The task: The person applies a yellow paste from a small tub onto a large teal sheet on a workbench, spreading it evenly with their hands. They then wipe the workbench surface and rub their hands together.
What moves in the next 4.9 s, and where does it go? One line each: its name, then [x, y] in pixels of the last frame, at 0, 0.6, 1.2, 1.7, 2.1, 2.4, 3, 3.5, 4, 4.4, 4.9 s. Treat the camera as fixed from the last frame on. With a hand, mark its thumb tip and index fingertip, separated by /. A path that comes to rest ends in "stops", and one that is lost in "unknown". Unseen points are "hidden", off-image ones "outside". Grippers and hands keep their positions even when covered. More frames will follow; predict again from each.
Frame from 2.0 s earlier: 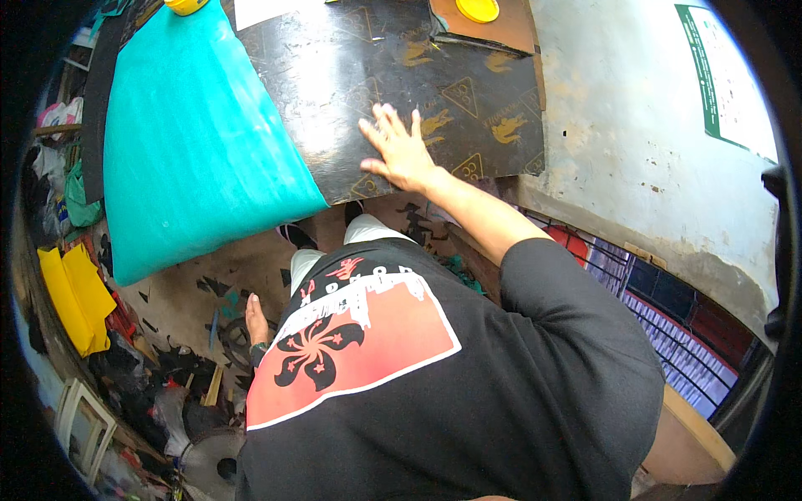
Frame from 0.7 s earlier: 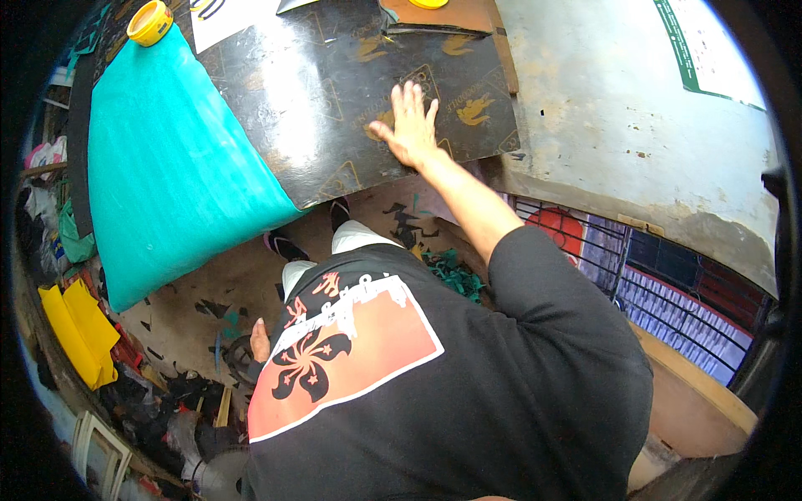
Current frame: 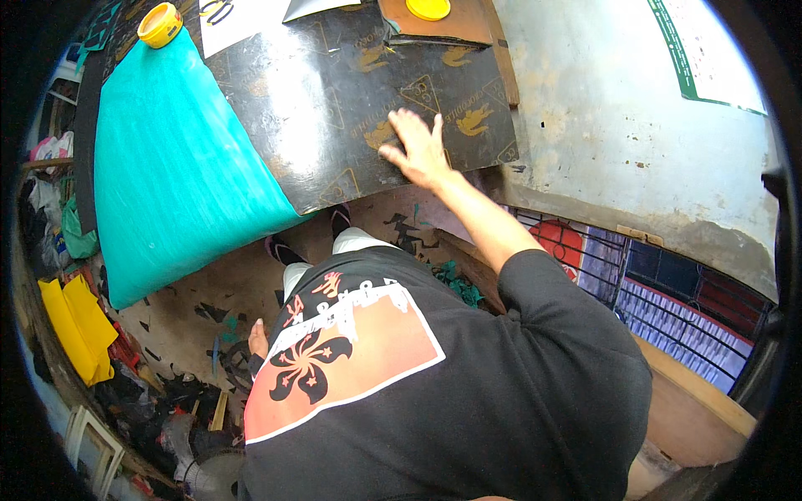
left hand: [254, 317]/[258, 316] [249, 309]/[251, 307] [252, 310]/[257, 309] [256, 315]/[260, 315] [264, 333]/[266, 331] [268, 340]/[273, 342] [224, 343]/[222, 330] [161, 303]/[163, 266] [194, 354]/[201, 330] [205, 360]/[209, 342] [209, 385]/[207, 369]
right hand: [383, 149]/[400, 110] [371, 171]/[368, 134] [351, 167]/[350, 127] [308, 195]/[303, 155] [243, 94]/[246, 57] [277, 162]/[267, 126] [266, 160]/[248, 126] [193, 343]/[154, 306] [189, 352]/[196, 332] [186, 361]/[195, 341] [206, 390]/[208, 364]

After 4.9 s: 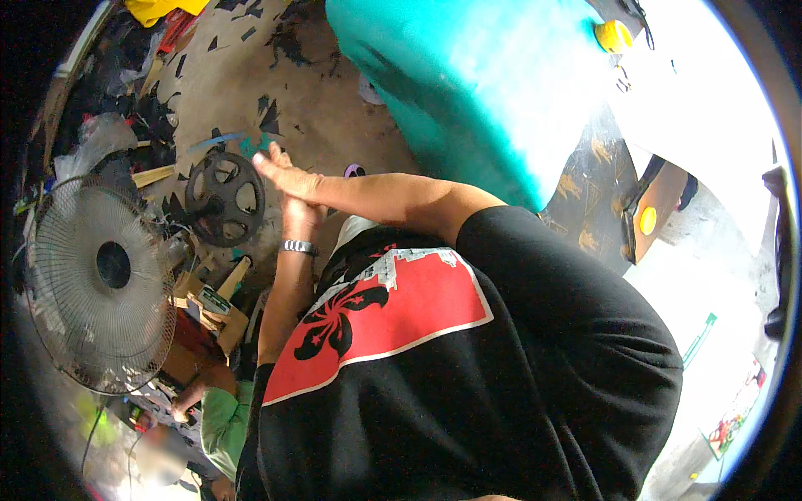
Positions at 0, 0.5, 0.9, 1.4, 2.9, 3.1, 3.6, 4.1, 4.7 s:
left hand: [276, 163]/[277, 148] [246, 182]/[261, 175] [219, 189]/[226, 182] [209, 158]/[236, 145] [204, 126]/[221, 122] [238, 113]/[244, 112] [207, 97]/[231, 120] [211, 103]/[213, 105] [215, 19]/[219, 16]
right hand: [255, 158]/[272, 145] [208, 202]/[223, 154] [198, 151]/[220, 135] [196, 138]/[215, 160] [229, 130]/[228, 84] [231, 136]/[232, 92] [233, 157]/[224, 119] [238, 90]/[251, 58] outside

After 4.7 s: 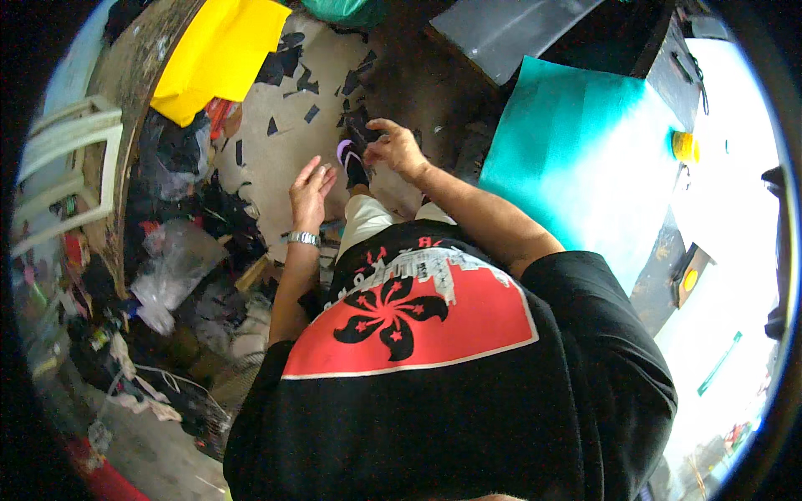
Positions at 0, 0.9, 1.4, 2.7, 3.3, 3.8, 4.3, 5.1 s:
black sheet scrap: [352, 81] [352, 81] [354, 80] [398, 68] [411, 86] [437, 146] [446, 183] [436, 211]
left hand: [321, 167]/[319, 157] [325, 98]/[319, 90] [345, 97]/[346, 91] [381, 83]/[384, 82] [401, 87]/[403, 98] [433, 134]/[428, 147] [444, 181]/[428, 193] [437, 204]/[422, 220]
right hand: [367, 148]/[366, 128] [405, 112]/[419, 103] [418, 183]/[436, 188] [374, 130]/[418, 118] [376, 119]/[420, 91] [376, 144]/[419, 137] [394, 166]/[424, 162] [393, 210]/[421, 194]

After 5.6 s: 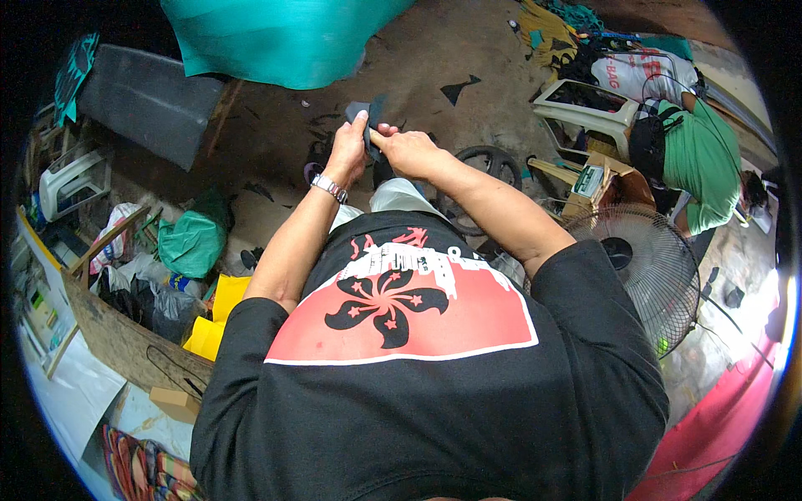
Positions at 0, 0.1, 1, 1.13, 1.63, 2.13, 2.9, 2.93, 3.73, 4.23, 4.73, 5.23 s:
black sheet scrap: [366, 118] [365, 114] [370, 125] [378, 125] [380, 117] [365, 132] [380, 142] [379, 135] [366, 136] [358, 132] [360, 131] [350, 125]
left hand: [363, 110]/[380, 120] [362, 108]/[378, 117] [370, 126]/[379, 116] [375, 125]/[382, 115] [362, 120]/[372, 116] [357, 119]/[369, 127] [372, 138]/[369, 134] [366, 131]/[365, 128] [367, 120]/[375, 130] [345, 122]/[356, 131] [347, 131]/[349, 131] [342, 129]/[343, 124]
right hand: [387, 155]/[362, 129] [384, 150]/[362, 125] [463, 72]/[419, 68] [450, 74]/[421, 70] [426, 81]/[372, 90] [389, 81]/[375, 93] [401, 104]/[378, 116] [400, 104]/[380, 112] [367, 168]/[373, 135] [349, 142]/[361, 180] [353, 138]/[361, 150] [345, 138]/[348, 125]

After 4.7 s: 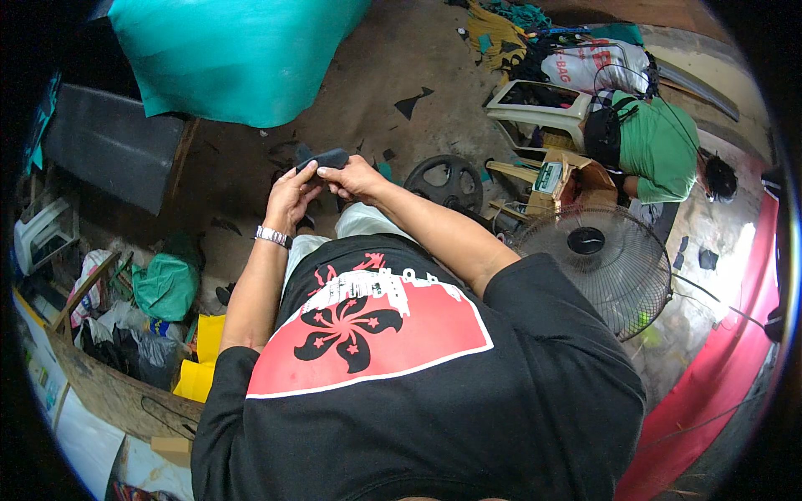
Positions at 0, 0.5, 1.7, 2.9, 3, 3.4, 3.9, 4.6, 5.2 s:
black sheet scrap: [323, 160] [313, 158] [311, 180] [284, 184] stops
left hand: [311, 163]/[313, 163] [306, 162]/[306, 156] [299, 169]/[295, 155] [299, 132]/[325, 136] [314, 128]/[332, 132] [351, 129]/[366, 140] [393, 127]/[396, 139] [407, 143]/[417, 150] [372, 122]/[371, 129]
right hand: [319, 170]/[326, 181] [311, 172]/[313, 158] [323, 158]/[313, 152] [315, 125]/[317, 131] [326, 119]/[324, 124] [367, 102]/[354, 116] [422, 104]/[401, 112] [407, 118]/[396, 115] [406, 97]/[375, 107]

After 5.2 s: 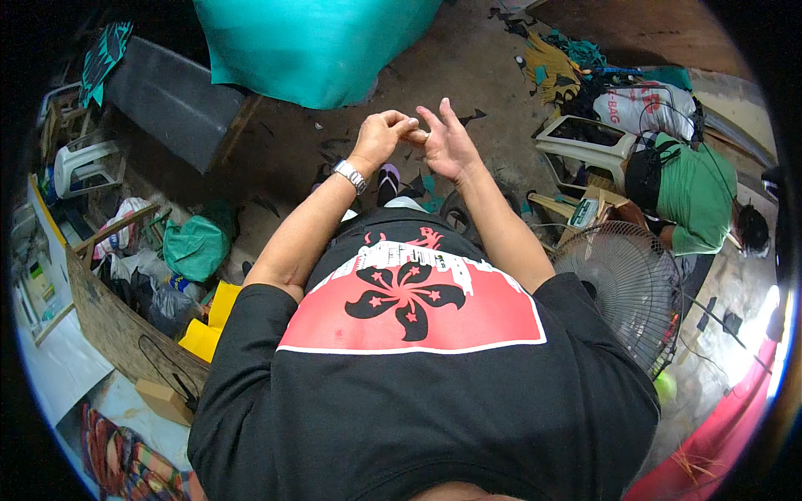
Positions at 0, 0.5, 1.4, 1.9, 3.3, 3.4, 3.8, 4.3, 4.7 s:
left hand: [414, 121]/[412, 129] [405, 122]/[418, 143] [391, 121]/[402, 138] [394, 159]/[386, 163] [429, 139]/[424, 128] [426, 144]/[423, 132] [397, 117]/[408, 126] [407, 127]/[414, 135] [397, 135]/[408, 149]
right hand: [446, 102]/[420, 111] [423, 107]/[401, 123] [396, 119]/[396, 118] [413, 124]/[392, 133] [405, 157]/[409, 114] [401, 165]/[401, 120] [397, 164]/[400, 124] [409, 165]/[405, 142] [393, 187]/[387, 168]

